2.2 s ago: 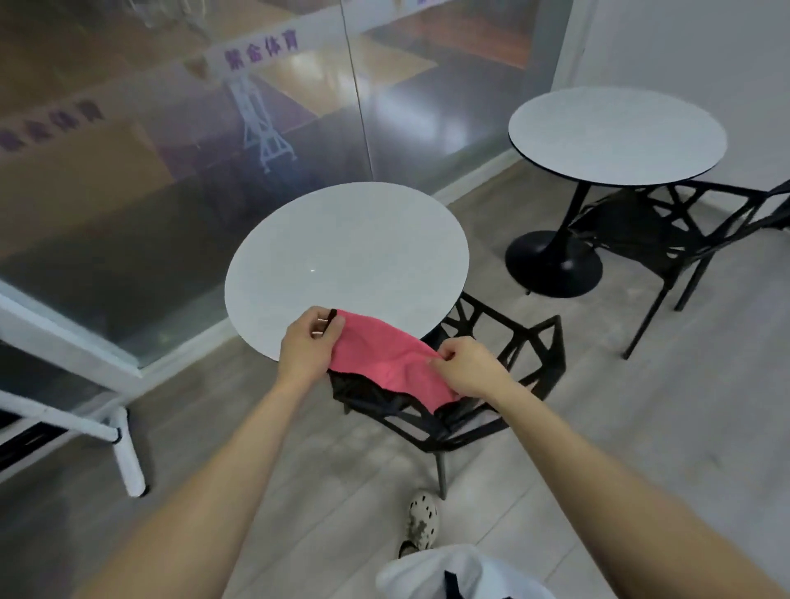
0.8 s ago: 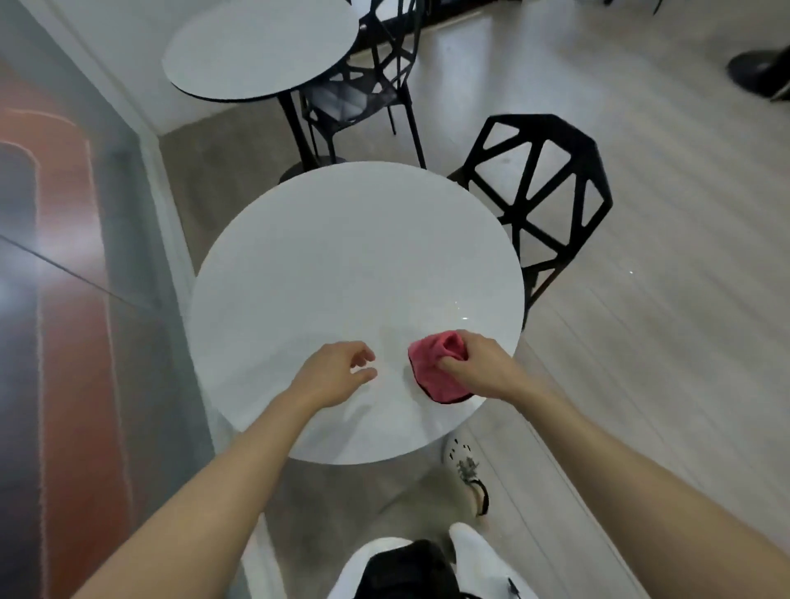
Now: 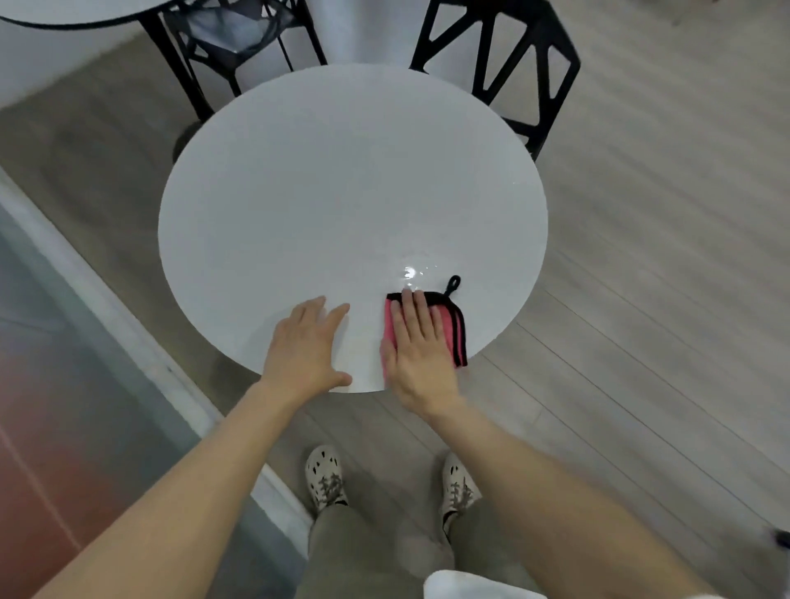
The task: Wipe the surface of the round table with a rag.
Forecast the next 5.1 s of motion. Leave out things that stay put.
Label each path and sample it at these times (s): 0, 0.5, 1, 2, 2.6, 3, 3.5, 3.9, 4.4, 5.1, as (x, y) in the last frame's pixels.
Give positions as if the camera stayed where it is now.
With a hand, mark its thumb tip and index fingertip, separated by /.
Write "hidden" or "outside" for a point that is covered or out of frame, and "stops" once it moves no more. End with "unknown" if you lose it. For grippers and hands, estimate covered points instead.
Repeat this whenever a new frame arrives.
pink rag with black trim: (425, 330) (493, 282) (479, 267) (426, 263) (455, 271) (248, 246) (221, 246) (239, 277) (243, 228) (229, 209)
left hand: (355, 378)/(344, 300) (354, 369)/(343, 285) (301, 321)/(295, 247) (280, 301)/(273, 232) (252, 221)/(289, 185) (214, 224)/(276, 193) (223, 225)/(278, 195) (221, 217)/(270, 197) (213, 140)/(218, 146) (183, 159)/(187, 140)
right hand: (391, 334)/(403, 297) (464, 277)/(489, 249) (447, 259)/(474, 237) (400, 263)/(427, 234) (434, 250)/(476, 248) (229, 235)/(265, 218) (201, 233)/(237, 216) (228, 248)/(267, 250) (226, 208)/(259, 198) (204, 222)/(201, 193)

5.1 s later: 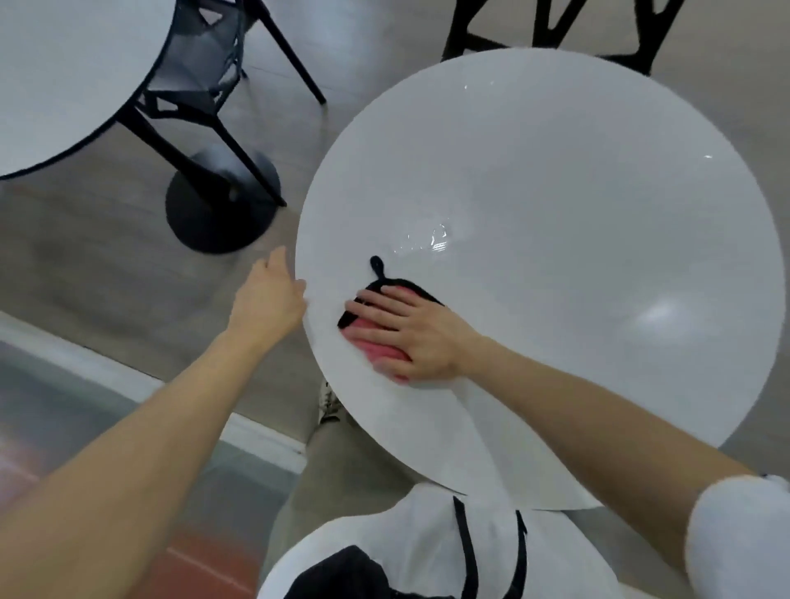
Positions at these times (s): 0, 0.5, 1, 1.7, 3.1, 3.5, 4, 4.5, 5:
pink rag with black trim: (390, 325) (371, 312) (346, 262) (409, 141) (400, 113) (367, 156) (440, 114) (465, 91) (449, 153)
left hand: (298, 284)/(285, 256) (311, 307)/(305, 262) (310, 229)/(321, 189) (312, 233)/(305, 235) (307, 232)/(293, 238) (308, 232)/(288, 227) (348, 197)/(348, 121) (377, 195)/(402, 95) (373, 199)/(400, 102)
right hand: (374, 353)/(348, 319) (350, 346)/(325, 318) (315, 292)/(305, 255) (379, 150)/(391, 110) (371, 116)/(371, 86) (346, 167)/(333, 139) (413, 121)/(414, 84) (441, 93)/(439, 61) (423, 158)/(423, 123)

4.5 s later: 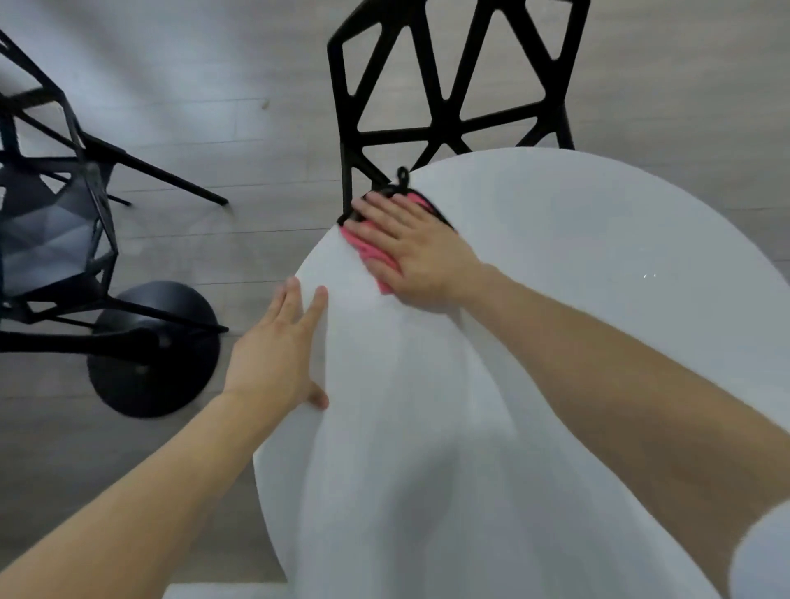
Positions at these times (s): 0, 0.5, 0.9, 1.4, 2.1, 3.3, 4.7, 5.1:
pink rag with black trim: (395, 237) (406, 322) (400, 316) (499, 418) (380, 489) (317, 373) outside outside
left hand: (339, 399)/(324, 273) (336, 402)/(324, 277) (335, 394)/(327, 277) (327, 400)/(328, 288) (279, 373)/(328, 345) (253, 320)/(248, 318) (468, 546)/(547, 510) (456, 536)/(544, 498)
right hand: (369, 252)/(351, 213) (379, 342)/(362, 299) (356, 319)/(377, 276) (460, 394)/(508, 368) (334, 473)/(375, 437) (276, 348)/(323, 328) outside (759, 503)/outside

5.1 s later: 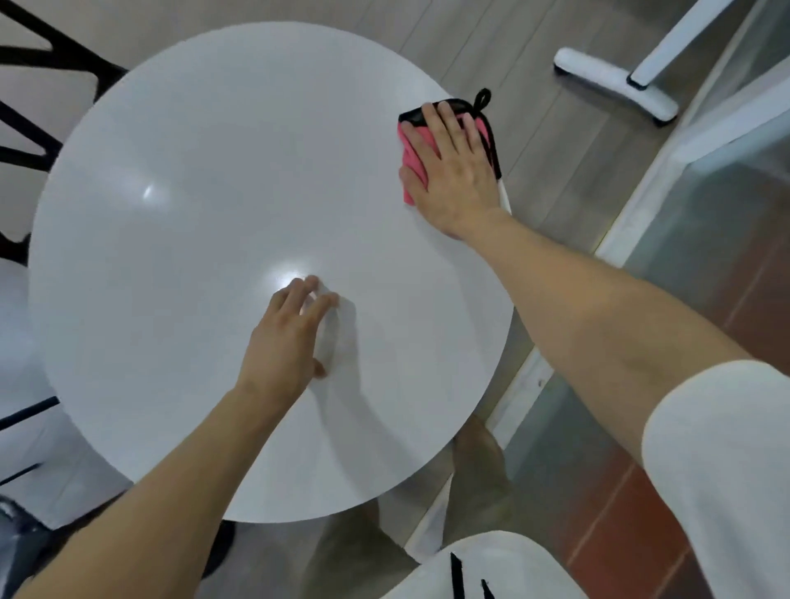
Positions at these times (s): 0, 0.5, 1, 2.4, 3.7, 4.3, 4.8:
pink rag with black trim: (447, 149) (478, 266) (257, 418) (253, 266) (384, 172) (384, 128) (300, 151)
left hand: (314, 384)/(331, 304) (327, 369)/(334, 296) (172, 446)/(176, 444) (337, 352)/(215, 374) (377, 246)/(288, 280) (416, 178)/(300, 219) (399, 178)/(303, 224)
right hand: (405, 163)/(413, 120) (435, 277)/(450, 229) (227, 455)/(212, 407) (242, 305)/(206, 280) (402, 204)/(359, 209) (416, 154)/(377, 171) (322, 178)/(280, 191)

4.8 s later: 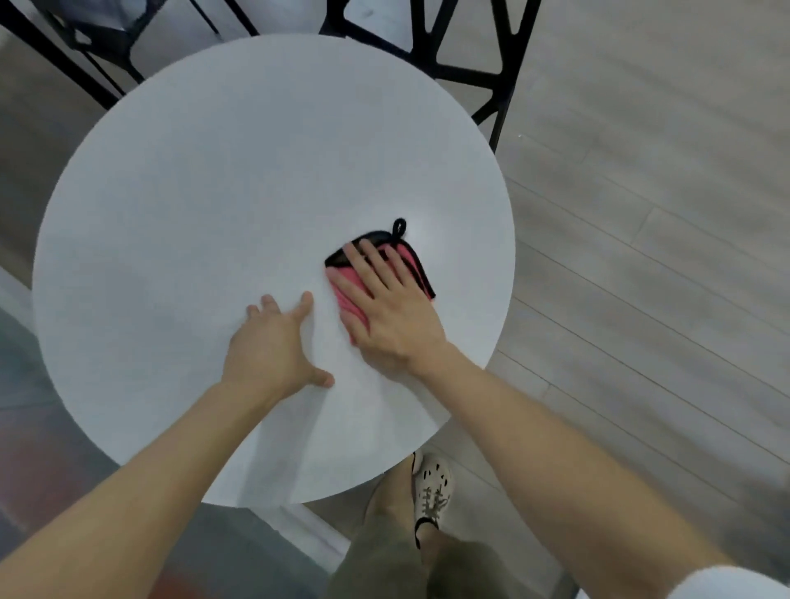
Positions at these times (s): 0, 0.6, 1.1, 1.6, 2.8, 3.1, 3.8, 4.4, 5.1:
pink rag with black trim: (378, 280) (438, 221) (383, 162) (362, 123) (299, 90) (139, 108) (358, 108) (376, 141) (382, 224)
left hand: (343, 384)/(306, 283) (349, 253)/(280, 162) (344, 254)/(275, 160) (344, 249)/(274, 161) (206, 263)/(134, 180) (202, 265)/(131, 177) (206, 267)/(136, 181) (204, 274)/(143, 191) (183, 352)/(181, 358)
right hand: (345, 303)/(334, 261) (407, 244)/(393, 207) (364, 192)/(338, 163) (349, 150)/(321, 128) (274, 113)/(264, 79) (103, 124)/(103, 98) (325, 111)/(341, 78) (339, 147)/(352, 111) (346, 242)/(345, 200)

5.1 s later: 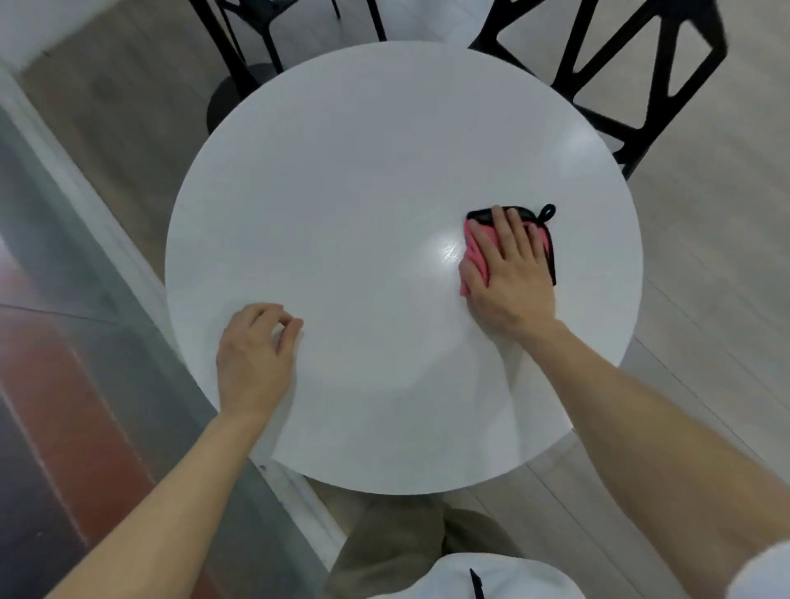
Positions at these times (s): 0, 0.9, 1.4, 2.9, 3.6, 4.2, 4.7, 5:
pink rag with black trim: (509, 251) (584, 290) (470, 389) (224, 307) (432, 128) (537, 150) outside outside
left hand: (295, 322)/(290, 327) (337, 318)/(325, 341) (328, 350)/(332, 345) (214, 425)/(201, 409) (390, 303)/(374, 293) (620, 255)/(601, 249) outside outside
right hand: (469, 258)/(477, 219) (546, 288)/(561, 250) (441, 409)/(433, 364) (217, 347)/(185, 333) (423, 161)/(392, 138) (544, 149)/(534, 142) outside outside

